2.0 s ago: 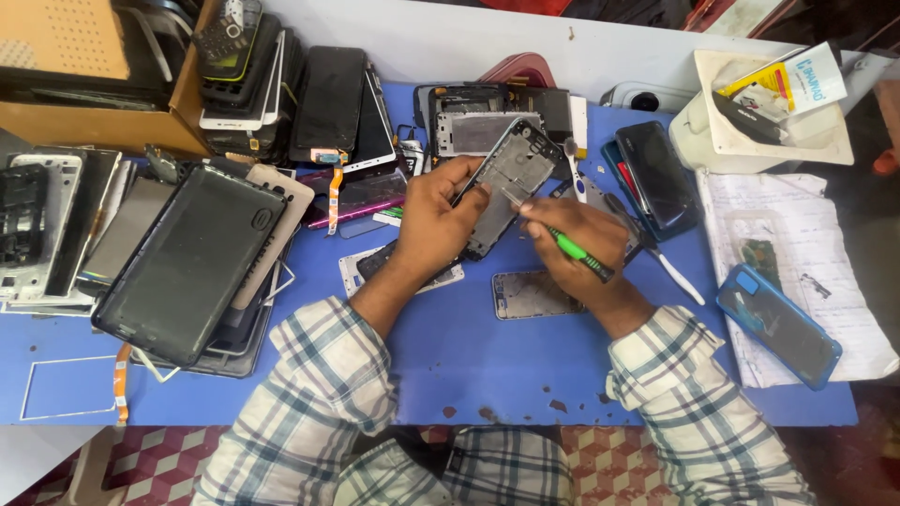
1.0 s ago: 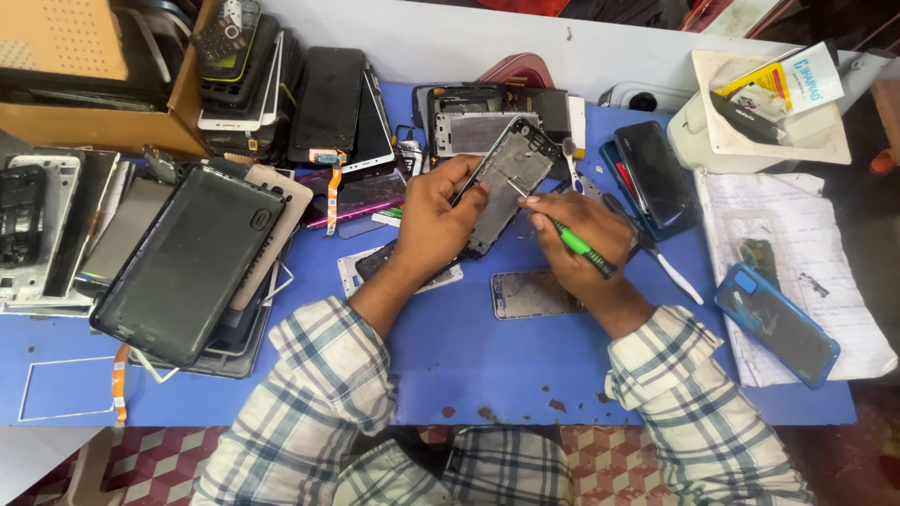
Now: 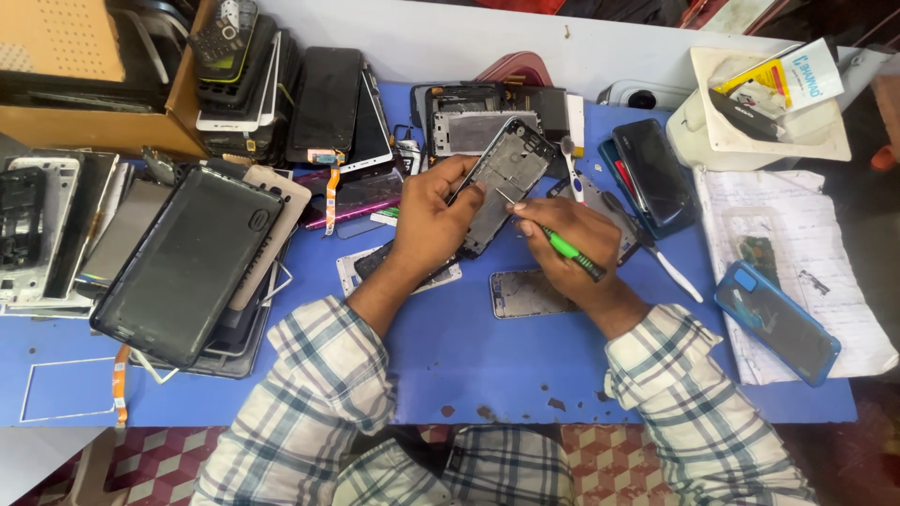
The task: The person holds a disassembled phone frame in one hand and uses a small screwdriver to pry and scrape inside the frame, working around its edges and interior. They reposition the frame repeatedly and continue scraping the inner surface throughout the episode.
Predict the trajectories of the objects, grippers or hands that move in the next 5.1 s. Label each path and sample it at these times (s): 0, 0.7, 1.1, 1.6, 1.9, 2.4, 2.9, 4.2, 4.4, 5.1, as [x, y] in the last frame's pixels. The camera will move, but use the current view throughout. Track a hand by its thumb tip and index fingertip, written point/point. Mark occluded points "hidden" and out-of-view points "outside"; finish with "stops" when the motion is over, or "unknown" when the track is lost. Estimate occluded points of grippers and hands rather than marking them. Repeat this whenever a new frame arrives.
black phone frame with grey metal interior: [502, 184] [502, 184] [500, 184] [493, 171] [480, 152] [466, 154] [473, 150] [498, 184] [497, 178] [469, 156]
small green and black screwdriver: [557, 242] [562, 236] [552, 246] [557, 240] [554, 235] [539, 248] [565, 231] [546, 246] [545, 239] [508, 208]
left hand: [486, 183]/[496, 162] [485, 182]/[495, 162] [484, 180]/[494, 160] [483, 169]/[493, 150] [480, 160]/[469, 144] [465, 144]/[457, 129] [466, 141]/[455, 120] [512, 188]/[510, 178] [504, 183]/[506, 168] [472, 150]/[463, 139]
right hand: [525, 218]/[521, 205] [527, 216]/[525, 204] [522, 222]/[518, 210] [521, 223]/[518, 210] [521, 218]/[521, 204] [511, 230]/[508, 213] [530, 210]/[531, 192] [516, 225]/[517, 201] [517, 230]/[524, 192] [578, 179]/[581, 203]

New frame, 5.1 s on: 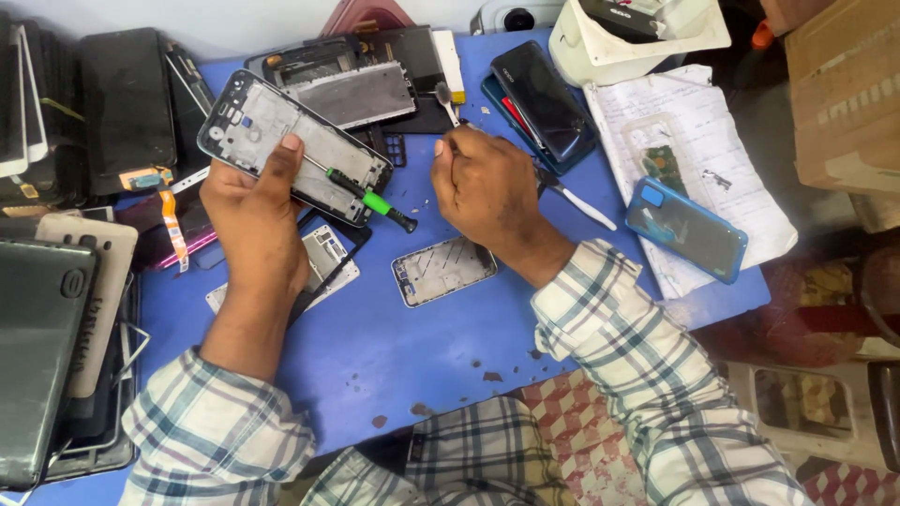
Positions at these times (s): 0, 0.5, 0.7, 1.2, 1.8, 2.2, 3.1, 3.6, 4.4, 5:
black phone frame with grey metal interior: [295, 148] [297, 148] [293, 149] [295, 154] [352, 172] [354, 174] [351, 189] [322, 197] [326, 198] [297, 177]
small green and black screwdriver: [366, 197] [367, 199] [364, 200] [362, 214] [422, 228] [422, 238] [415, 241] [431, 240] [425, 244] [424, 242]
left hand: [295, 139]/[281, 127] [292, 142]/[280, 123] [288, 142]/[279, 127] [290, 142]/[284, 129] [341, 168]/[358, 174] [331, 163]/[341, 205] [327, 159]/[347, 173] [291, 145]/[320, 170] [310, 161]/[320, 163] [264, 142]/[285, 168]
right hand: [435, 145]/[449, 170] [426, 155]/[447, 180] [403, 173]/[418, 157] [374, 231]/[350, 175] [384, 211]/[370, 179] [384, 216]/[369, 183] [381, 221]/[365, 194] [390, 214]/[382, 200] [384, 214]/[385, 206] [376, 219]/[389, 224]

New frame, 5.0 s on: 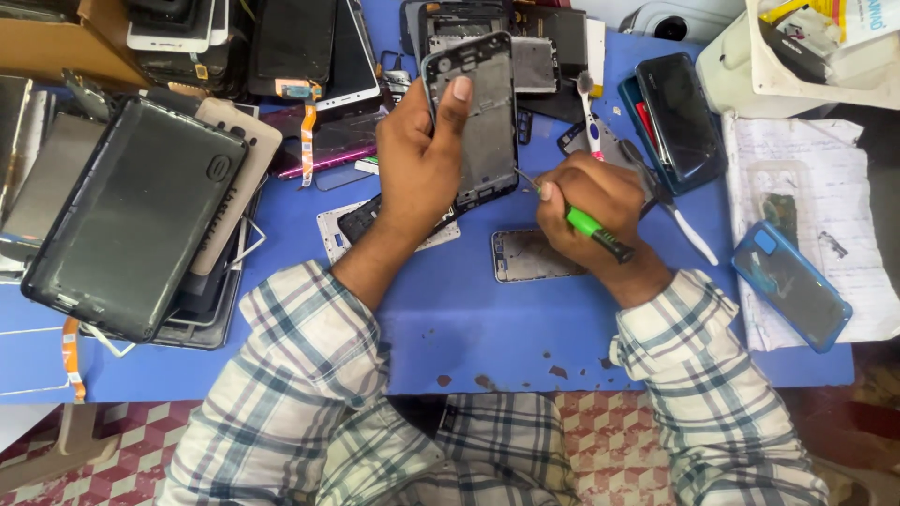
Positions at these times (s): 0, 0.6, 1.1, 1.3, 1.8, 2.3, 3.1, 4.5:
black phone frame with grey metal interior: [474, 122] [467, 121] [471, 114] [471, 112] [481, 106] [494, 76] [581, 112] hidden
small green and black screwdriver: [578, 219] [571, 224] [581, 215] [564, 227] [542, 234] [587, 189] [626, 200] [581, 174]
left hand: [464, 79]/[460, 110] [451, 70]/[458, 102] [448, 72]/[463, 98] [447, 66]/[464, 86] [461, 64]/[444, 118] [457, 72]/[470, 67] [523, 136]/[531, 101] [688, 190]/[684, 179]
right hand: [539, 183]/[545, 192] [530, 191]/[531, 186] [540, 182]/[540, 179] [532, 191]/[533, 183] [511, 204]/[517, 182] [545, 172]/[558, 137] [584, 176]/[631, 120] [562, 181]/[559, 151]

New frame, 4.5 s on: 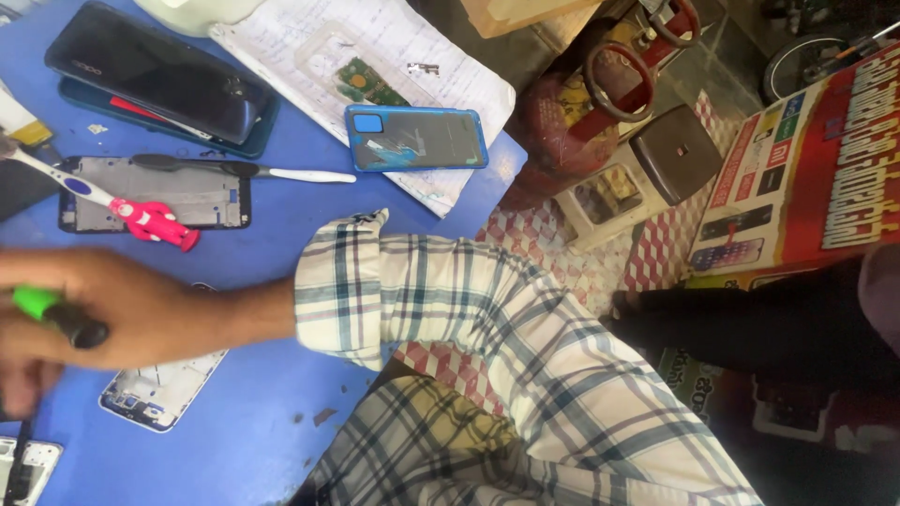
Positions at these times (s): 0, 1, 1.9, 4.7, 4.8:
small green and black screwdriver: [39, 305] outside outside hidden outside
left hand: [71, 284]/[85, 251] outside outside outside outside
right hand: [5, 351]/outside outside outside unknown

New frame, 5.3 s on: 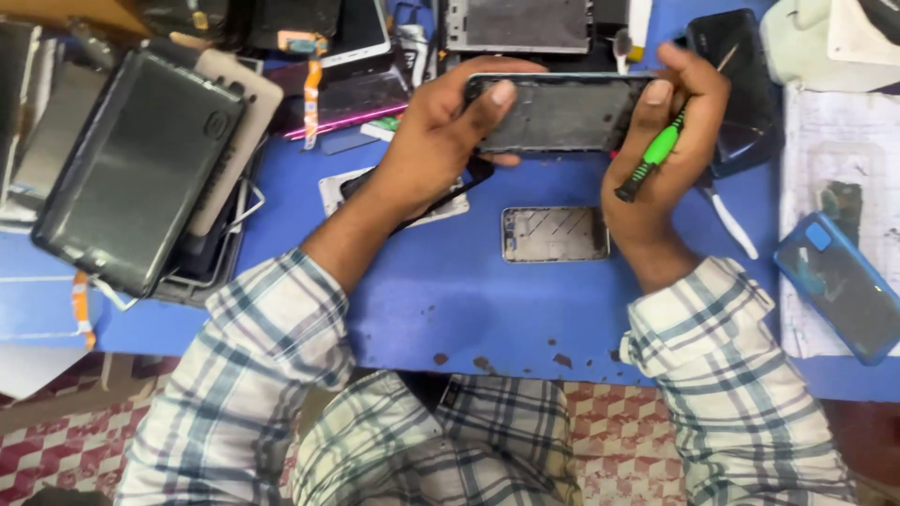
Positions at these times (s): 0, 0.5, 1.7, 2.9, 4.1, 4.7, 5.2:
black phone frame with grey metal interior: [565, 114] [536, 78] [544, 94] [526, 97] [501, 80] [509, 97] [500, 99]
small green and black screwdriver: [662, 142] [653, 177] [574, 181] [526, 202] [538, 201] [559, 188] [553, 191]
left hand: [510, 88]/[532, 70] [473, 70]/[504, 49] [501, 103]/[527, 61] [450, 67]/[510, 74] [414, 44]/[470, 58] [443, 62]/[471, 98] [438, 62]/[464, 92]
right hand: [654, 87]/[664, 56] [637, 126]/[620, 71] [529, 140]/[544, 125] [493, 178]/[499, 163] [503, 173]/[509, 161] [520, 159]/[523, 145] [517, 161]/[521, 150]

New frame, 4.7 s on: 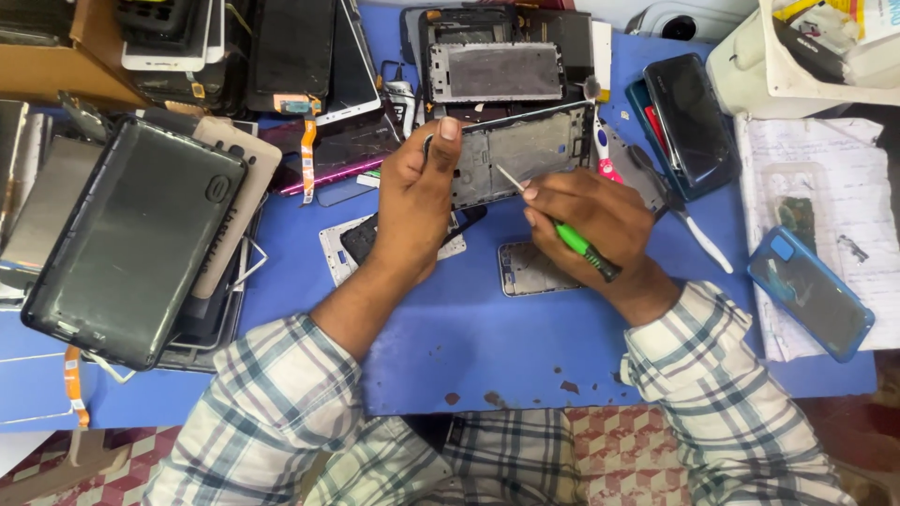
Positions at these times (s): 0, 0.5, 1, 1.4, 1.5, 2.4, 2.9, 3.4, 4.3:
black phone frame with grey metal interior: [509, 152] [501, 154] [500, 159] [502, 160] [497, 161] [500, 153] [505, 147] [520, 129] [543, 105]
small green and black screwdriver: [565, 233] [560, 236] [557, 241] [568, 232] [556, 241] [568, 237] [569, 239] [577, 236] [588, 227]
left hand: [448, 126]/[473, 154] [443, 126]/[465, 148] [440, 126]/[457, 158] [439, 124]/[448, 167] [440, 124]/[451, 166] [431, 125]/[455, 156] [434, 126]/[460, 151] [431, 128]/[473, 131] [458, 141]/[488, 116]
right hand: [525, 208]/[530, 197] [523, 210]/[528, 202] [520, 213]/[525, 205] [528, 203]/[531, 195] [522, 213]/[527, 203] [526, 210]/[527, 200] [527, 211]/[529, 198] [538, 204]/[543, 193] [550, 190]/[559, 175]

